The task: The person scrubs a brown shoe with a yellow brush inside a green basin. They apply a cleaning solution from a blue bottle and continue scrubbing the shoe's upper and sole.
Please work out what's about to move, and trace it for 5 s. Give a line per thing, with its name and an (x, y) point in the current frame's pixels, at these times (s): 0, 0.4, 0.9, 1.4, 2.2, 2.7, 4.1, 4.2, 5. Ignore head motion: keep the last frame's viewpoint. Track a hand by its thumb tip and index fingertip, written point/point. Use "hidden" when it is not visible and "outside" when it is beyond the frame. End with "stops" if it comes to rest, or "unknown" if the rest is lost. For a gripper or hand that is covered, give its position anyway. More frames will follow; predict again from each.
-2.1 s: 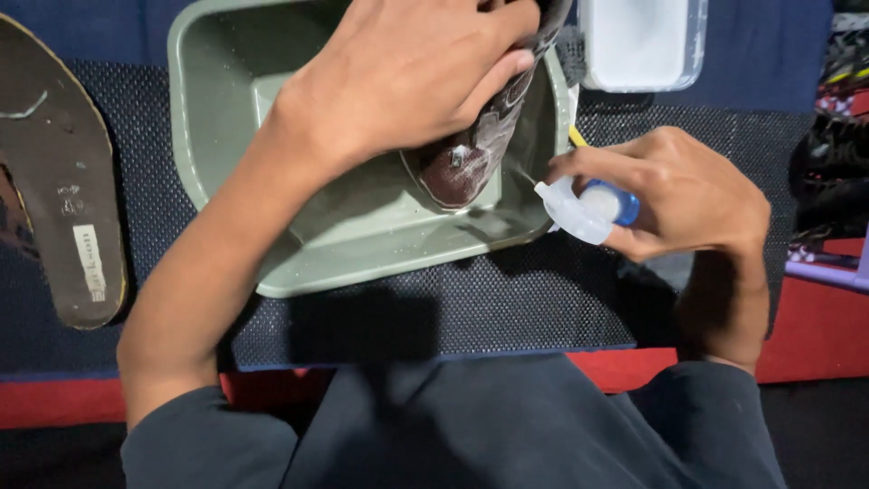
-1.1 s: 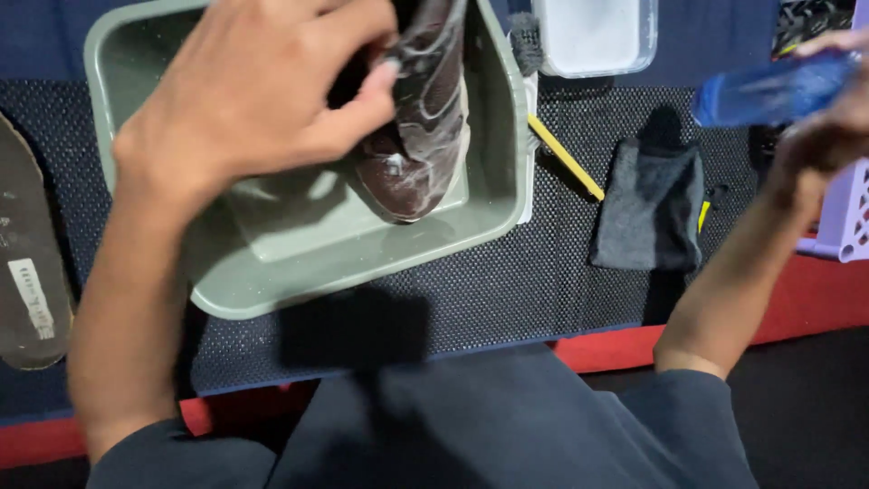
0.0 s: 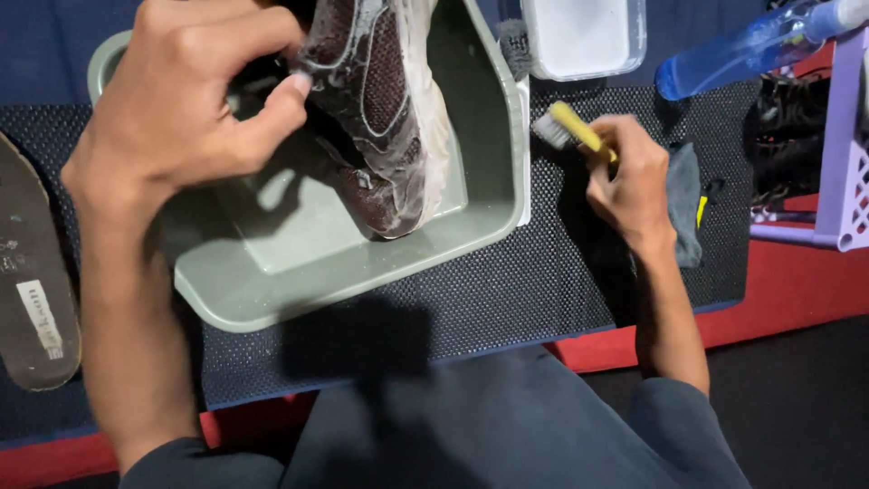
brown sneaker with white sole: (373, 82) (377, 72) (386, 63) (389, 56) (439, 66) (439, 50) (424, 126) (422, 128) (426, 120)
yellow scrub brush: (581, 132) (610, 74) (634, 53) (653, 36) (397, 134) (457, 59) (363, 191) (364, 190) (405, 189)
left hand: (291, 82)/(287, 71) (307, 77)/(290, 72) (332, 76)/(317, 76) (363, 82)/(350, 78) (439, 37)/(408, 52) (437, 47)/(405, 59) (459, 32)/(440, 19) (453, 39)/(434, 24) unknown
right hand: (596, 148)/(596, 130) (604, 100)/(617, 44) (617, 86)/(636, 28) (645, 66)/(664, 11) (457, 99)/(472, 120) (489, 61)/(477, 84) (415, 166)/(390, 177) (437, 153)/(415, 160) (458, 174)/(440, 178)

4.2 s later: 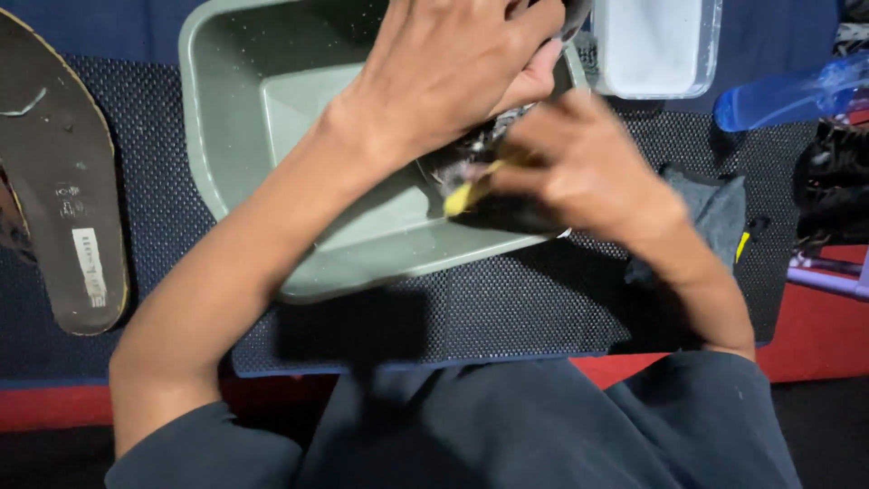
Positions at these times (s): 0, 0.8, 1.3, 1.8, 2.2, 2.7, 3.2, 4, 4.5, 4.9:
brown sneaker with white sole: (496, 122) (502, 115) (506, 110) (511, 84) (514, 85) (523, 74) (505, 45) (482, 30) (479, 32) (472, 39)
yellow scrub brush: (496, 171) (519, 175) (534, 147) (609, 71) (622, 63) (668, 21) (598, 76) (591, 39) (615, 36) (564, 101)
right hand: (503, 150)/(480, 154) (517, 174)/(499, 176) (515, 143)/(520, 145) (612, 40)/(572, 62) (631, 36)/(593, 62) outside/(657, 10) (603, 54)/(567, 75) (630, 15)/(568, 31) (632, 12)/(600, 24) (556, 101)/(570, 115)

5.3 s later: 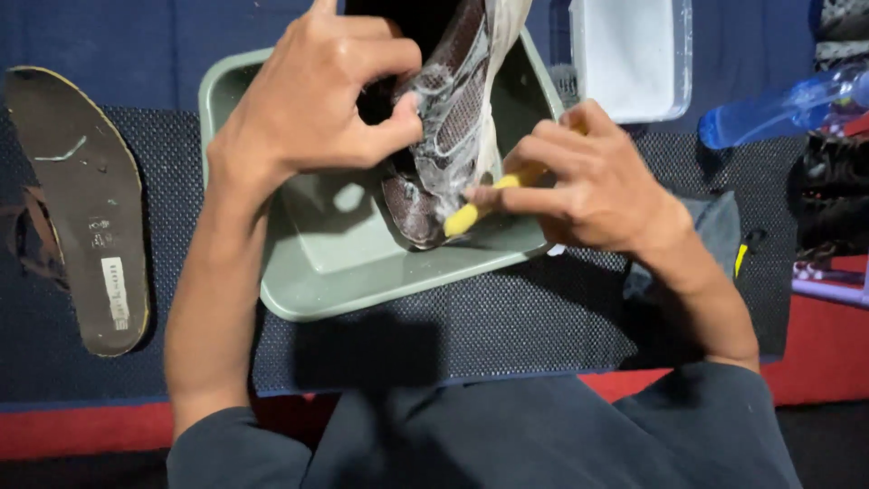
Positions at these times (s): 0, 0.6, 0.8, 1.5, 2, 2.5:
brown sneaker with white sole: (445, 95) (450, 88) (451, 82) (447, 69) (450, 70) (454, 81)
yellow scrub brush: (509, 183) (528, 165) (556, 101) (532, 72) (542, 54) (581, 5)
left hand: (408, 102)/(394, 91) (416, 97)/(399, 88) (416, 99)/(407, 86) (416, 102)/(417, 84) stops
right hand: (511, 174)/(466, 193) (522, 150)/(489, 164) (590, 82)/(527, 96) (554, 55)/(536, 45) (538, 65)/(512, 48) (585, 30)/(558, 11)

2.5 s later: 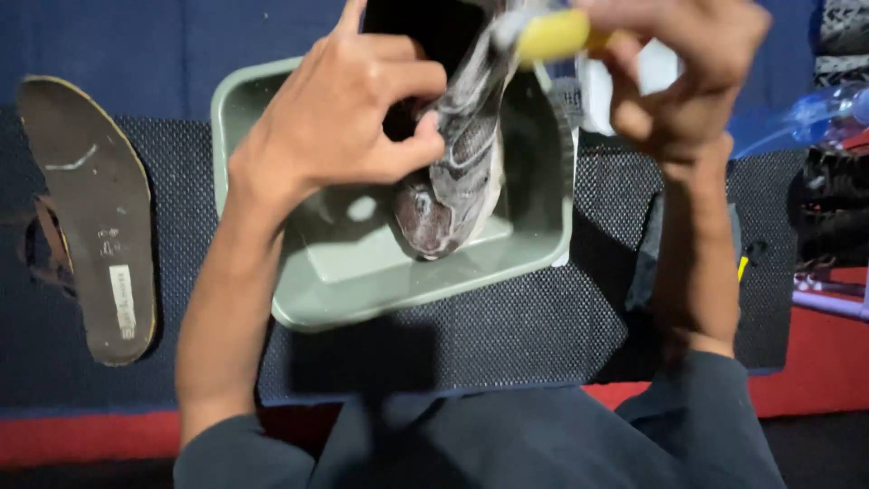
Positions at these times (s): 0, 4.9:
brown sneaker with white sole: (464, 98) (472, 62)
yellow scrub brush: (591, 27) outside
right hand: (595, 51)/(568, 31) outside

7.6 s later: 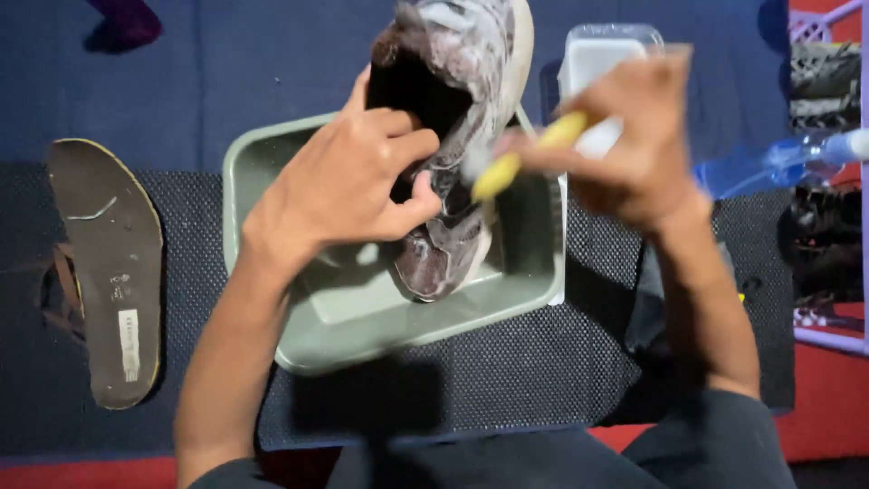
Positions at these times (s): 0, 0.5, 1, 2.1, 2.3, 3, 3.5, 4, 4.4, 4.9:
brown sneaker with white sole: (455, 136) (452, 142) (448, 137) (442, 145) (439, 147) (448, 153) (455, 178) (457, 178) (458, 183) (461, 190)
yellow scrub brush: (540, 147) (533, 159) (556, 100) (537, 107) (534, 102) (497, 211) (505, 196) (520, 192) (506, 228) (509, 258)
left hand: (426, 177)/(411, 169) (416, 175)/(403, 168) (408, 175)/(391, 170) (407, 175)/(387, 168) (410, 175)/(390, 170) (423, 175)/(401, 169) (452, 174)/(448, 158) (464, 190)/(453, 164) (457, 186)/(455, 157) (458, 178)/(458, 150)
right hand: (528, 126)/(511, 137) (544, 120)/(506, 137) (570, 98)/(515, 124) (588, 82)/(509, 99) (592, 78)/(509, 88) (504, 170)/(474, 190) (485, 172)/(466, 179) (506, 189)/(466, 193) (478, 222)/(466, 217) (482, 263)/(495, 265)

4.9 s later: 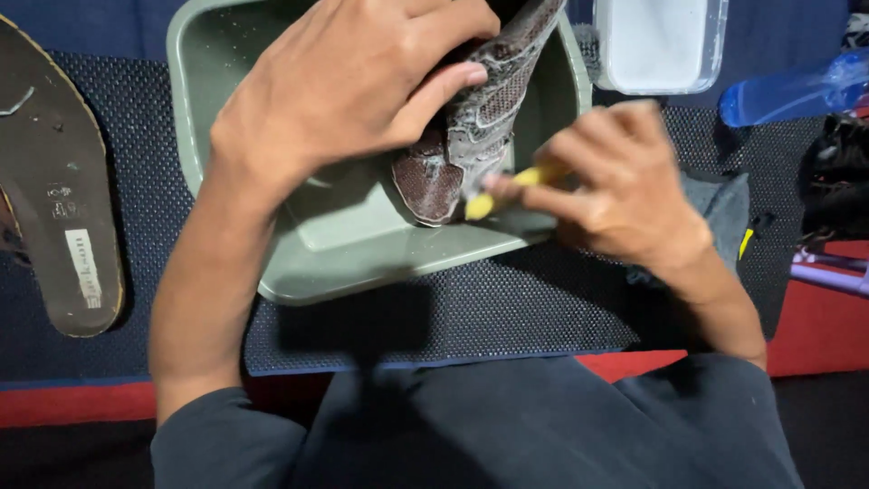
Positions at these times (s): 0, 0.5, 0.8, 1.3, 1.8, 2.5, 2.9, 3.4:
brown sneaker with white sole: (478, 87) (469, 88) (469, 83) (447, 60) (447, 51) (449, 50) (452, 57) (452, 58)
yellow scrub brush: (527, 179) (514, 194) (540, 153) (536, 131) (563, 25) outside (573, 32) (533, 129)
left hand: (476, 70)/(478, 30) (435, 67)/(441, 10) (445, 67)/(443, 17) (393, 55)/(373, 15) (399, 56)/(370, 28) (402, 53)/(370, 26) (408, 59)/(381, 30) (412, 62)/(385, 35)
right hand: (495, 184)/(511, 187) (508, 178)/(471, 193) (531, 138)/(498, 147) (525, 111)/(491, 129) outside/(525, 32) outside (623, 4)/(539, 21) (538, 96)/(513, 116)

